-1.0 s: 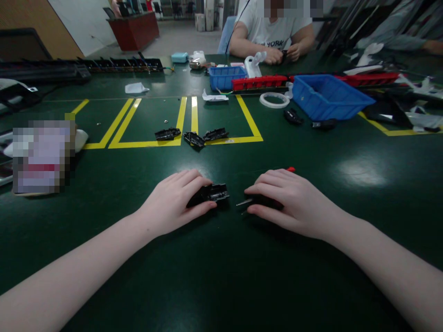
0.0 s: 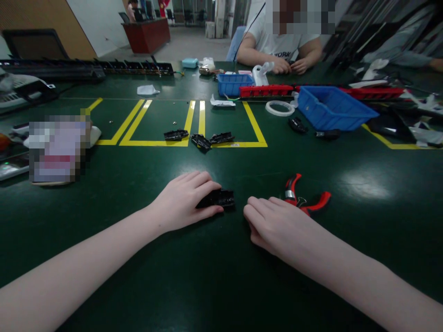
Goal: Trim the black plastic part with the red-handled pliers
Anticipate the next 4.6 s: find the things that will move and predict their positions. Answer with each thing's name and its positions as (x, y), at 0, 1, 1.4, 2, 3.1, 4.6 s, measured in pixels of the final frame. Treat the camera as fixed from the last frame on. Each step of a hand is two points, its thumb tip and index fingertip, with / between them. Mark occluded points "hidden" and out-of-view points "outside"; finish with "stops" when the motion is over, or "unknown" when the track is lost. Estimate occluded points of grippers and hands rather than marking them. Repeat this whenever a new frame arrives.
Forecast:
small metal pin: hidden hidden (236, 208) (239, 193) hidden hidden
left hand: (219, 206)/(220, 189) (238, 217)/(233, 216) (226, 207)/(227, 214) (216, 210)/(226, 192) (222, 218)/(226, 203) (225, 216)/(225, 200)
right hand: (254, 221)/(249, 225) (240, 214)/(244, 219) (239, 206)/(239, 212) (251, 194)/(248, 199) (228, 218)/(226, 220) (232, 211)/(230, 215)

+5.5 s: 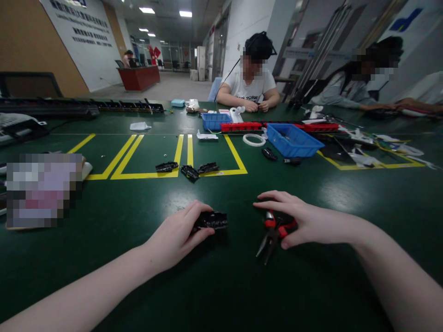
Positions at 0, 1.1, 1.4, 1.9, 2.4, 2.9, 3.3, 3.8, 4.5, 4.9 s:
red-handled needle-nose pliers: (275, 231) (248, 193) (247, 190) (239, 195) (233, 201) (244, 194) (239, 196) (238, 209) (236, 212) (234, 213)
black plastic part: (210, 221) (199, 209) (199, 208) (198, 209) (198, 209) (198, 209) (197, 208) (198, 214) stops
left hand: (209, 228)/(213, 213) (199, 210)/(202, 202) (198, 210)/(202, 193) (328, 303)/(324, 293) outside (188, 216)/(190, 190) (196, 217)/(202, 197) (191, 218)/(203, 208) (190, 220)/(203, 211) (189, 220)/(203, 213)
right hand: (278, 240)/(254, 206) (252, 203)/(251, 186) (251, 199)/(252, 183) (245, 204)/(246, 184) (239, 211)/(239, 192) (249, 202)/(248, 183) (244, 205)/(242, 185) (243, 216)/(238, 195) (241, 219)/(236, 199) (240, 221)/(235, 200)

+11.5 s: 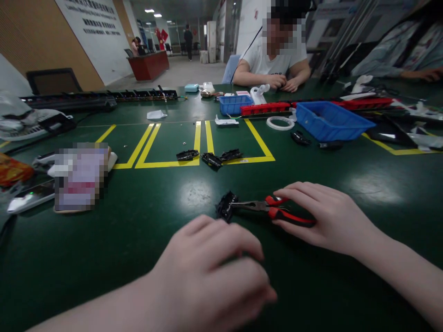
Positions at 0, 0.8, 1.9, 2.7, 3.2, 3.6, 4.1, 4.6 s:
left hand: (248, 263)/(247, 262) (223, 215)/(239, 204) (222, 215)/(237, 200) (222, 216)/(238, 208) (221, 216)/(237, 211) (221, 215)/(237, 208) stops

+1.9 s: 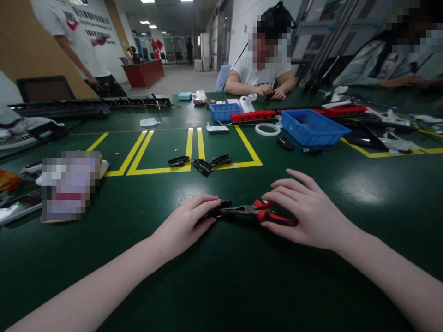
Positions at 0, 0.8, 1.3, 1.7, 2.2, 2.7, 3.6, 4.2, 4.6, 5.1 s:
left hand: (210, 218)/(225, 203) (210, 219)/(225, 211) (209, 219)/(224, 213) (210, 218)/(224, 210) (211, 219)/(225, 209) (211, 219)/(225, 209) (210, 219)/(228, 207) (209, 220)/(223, 198) (210, 221)/(224, 203) (211, 221)/(225, 208)

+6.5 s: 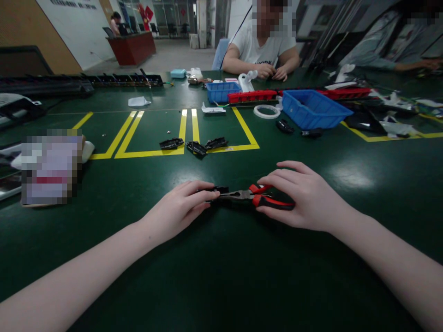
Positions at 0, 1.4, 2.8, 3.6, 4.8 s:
left hand: (204, 204)/(219, 196) (205, 204)/(218, 196) (205, 204)/(218, 200) (205, 204)/(214, 201) (206, 205)/(212, 203)

